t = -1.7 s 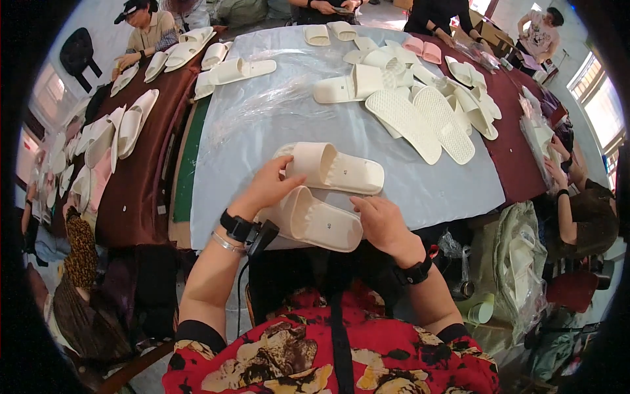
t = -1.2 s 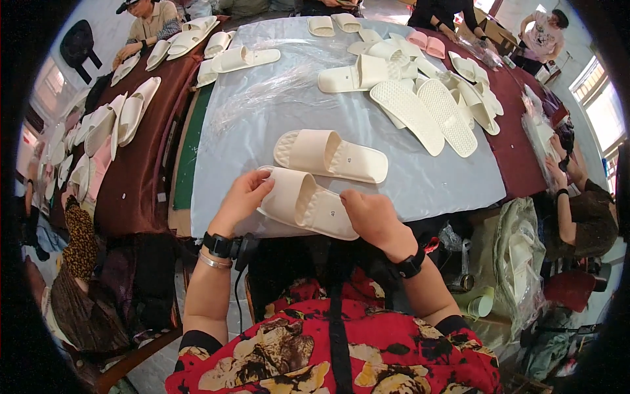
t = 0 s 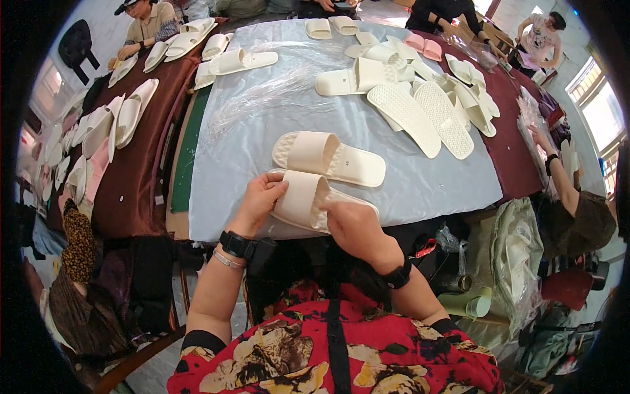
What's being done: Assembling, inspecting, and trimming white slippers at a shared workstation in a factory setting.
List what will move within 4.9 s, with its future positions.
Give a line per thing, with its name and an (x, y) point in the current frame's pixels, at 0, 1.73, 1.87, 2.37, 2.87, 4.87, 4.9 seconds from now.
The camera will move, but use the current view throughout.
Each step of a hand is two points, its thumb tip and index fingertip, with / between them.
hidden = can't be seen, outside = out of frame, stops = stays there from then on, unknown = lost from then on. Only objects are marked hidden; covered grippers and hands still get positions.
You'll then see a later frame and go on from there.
white slide slipper: (329, 159) (331, 156) (331, 155) (338, 156) (335, 157) (341, 163) (341, 163)
left hand: (286, 183)/(288, 179) (285, 148)/(285, 152) (286, 139)/(285, 144) (302, 143)/(305, 147) (282, 153)/(284, 155) (279, 169)/(279, 164) (279, 169)/(279, 164)
right hand: (332, 215)/(326, 205) (351, 171)/(354, 177) (349, 174)/(352, 180) (333, 161)/(333, 160) (303, 148)/(299, 136) (295, 170)/(296, 170) (295, 170)/(296, 170)

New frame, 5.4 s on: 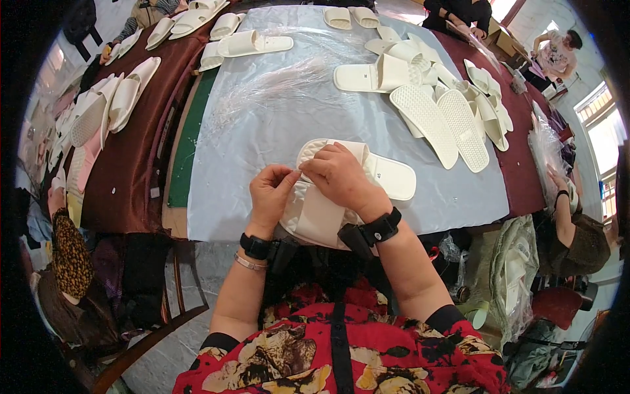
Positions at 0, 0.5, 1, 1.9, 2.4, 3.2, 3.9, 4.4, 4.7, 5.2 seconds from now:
white slide slipper: (323, 217) (323, 217) (323, 217) (323, 217) (323, 217) (323, 217) (358, 156) hidden hidden hidden
white slide slipper: (360, 168) (359, 168) (359, 168) (360, 168) (359, 168) (359, 169) (394, 145) hidden hidden hidden
left hand: (297, 174)/(293, 172) (294, 181)/(288, 181) (296, 182)/(291, 182) (296, 182)/(294, 181) (298, 182)/(298, 181) (294, 180)/(297, 181) (266, 166)/(272, 166) (271, 170)/(273, 173) (275, 174)/(275, 177) (284, 177)/(283, 177)
right hand: (309, 173)/(307, 172) (308, 177)/(305, 175) (308, 179)/(307, 177) (312, 179)/(309, 180) (312, 179)/(308, 181) (309, 182)/(307, 181) (395, 81)/(395, 77) (455, 130)/(454, 134) (383, 190)/(384, 191) (385, 190)/(388, 192)

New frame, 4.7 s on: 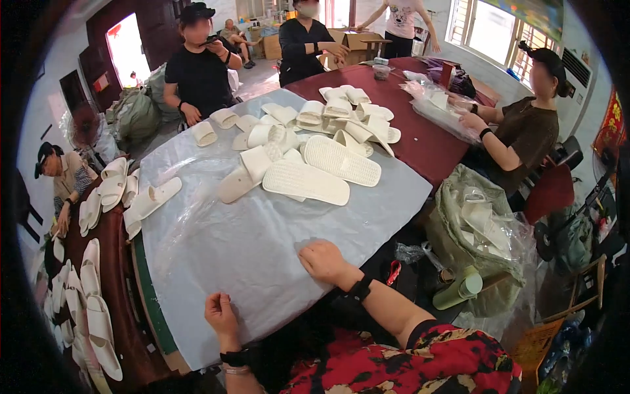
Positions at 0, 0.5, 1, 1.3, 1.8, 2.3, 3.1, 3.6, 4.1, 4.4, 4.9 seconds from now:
white slide slipper: hidden hidden hidden hidden hidden hidden (255, 294) (311, 212) (324, 223) (248, 283) (236, 294)
white slide slipper: (102, 335) (102, 335) (102, 335) (102, 335) (99, 325) (129, 332) (236, 333) (258, 283) (267, 261) stops
left hand: (222, 294)/(224, 296) (229, 293)/(229, 293) (218, 293)/(215, 290) (128, 322)/(120, 320) (98, 338)/(89, 334) (83, 348)/(84, 338) (216, 317)/(220, 301) (231, 302)/(218, 282) (246, 270)/(234, 254) (265, 302)/(255, 289) (236, 301)/(220, 290)
right hand: (303, 258)/(306, 257) (306, 256)/(309, 256) (310, 250)/(312, 248) (309, 249)/(312, 248) (309, 253)/(310, 251) (296, 258)/(300, 257) (269, 338)/(269, 284) (312, 277)/(328, 229) (339, 261)/(343, 238) (290, 304)/(285, 274) (289, 295)/(287, 284)

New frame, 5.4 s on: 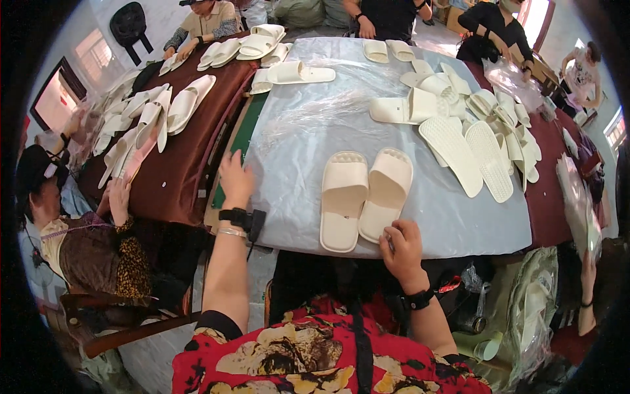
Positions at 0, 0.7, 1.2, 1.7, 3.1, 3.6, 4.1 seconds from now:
white slide slipper: (343, 201) (343, 201) (343, 201) (343, 201) (343, 201) (354, 217) (353, 221)
left hand: (249, 164)/(240, 154) (241, 181)/(236, 181) (229, 171)/(226, 172) (276, 193)/(278, 186) (339, 167)/(340, 155) (341, 189)/(338, 179) (318, 177)/(318, 169)
right hand: (384, 237)/(389, 230) (384, 238)/(388, 229) (385, 237)/(389, 230) (384, 232)/(388, 225) (386, 259)/(393, 263) (386, 258)/(393, 262) (364, 221)/(368, 223)

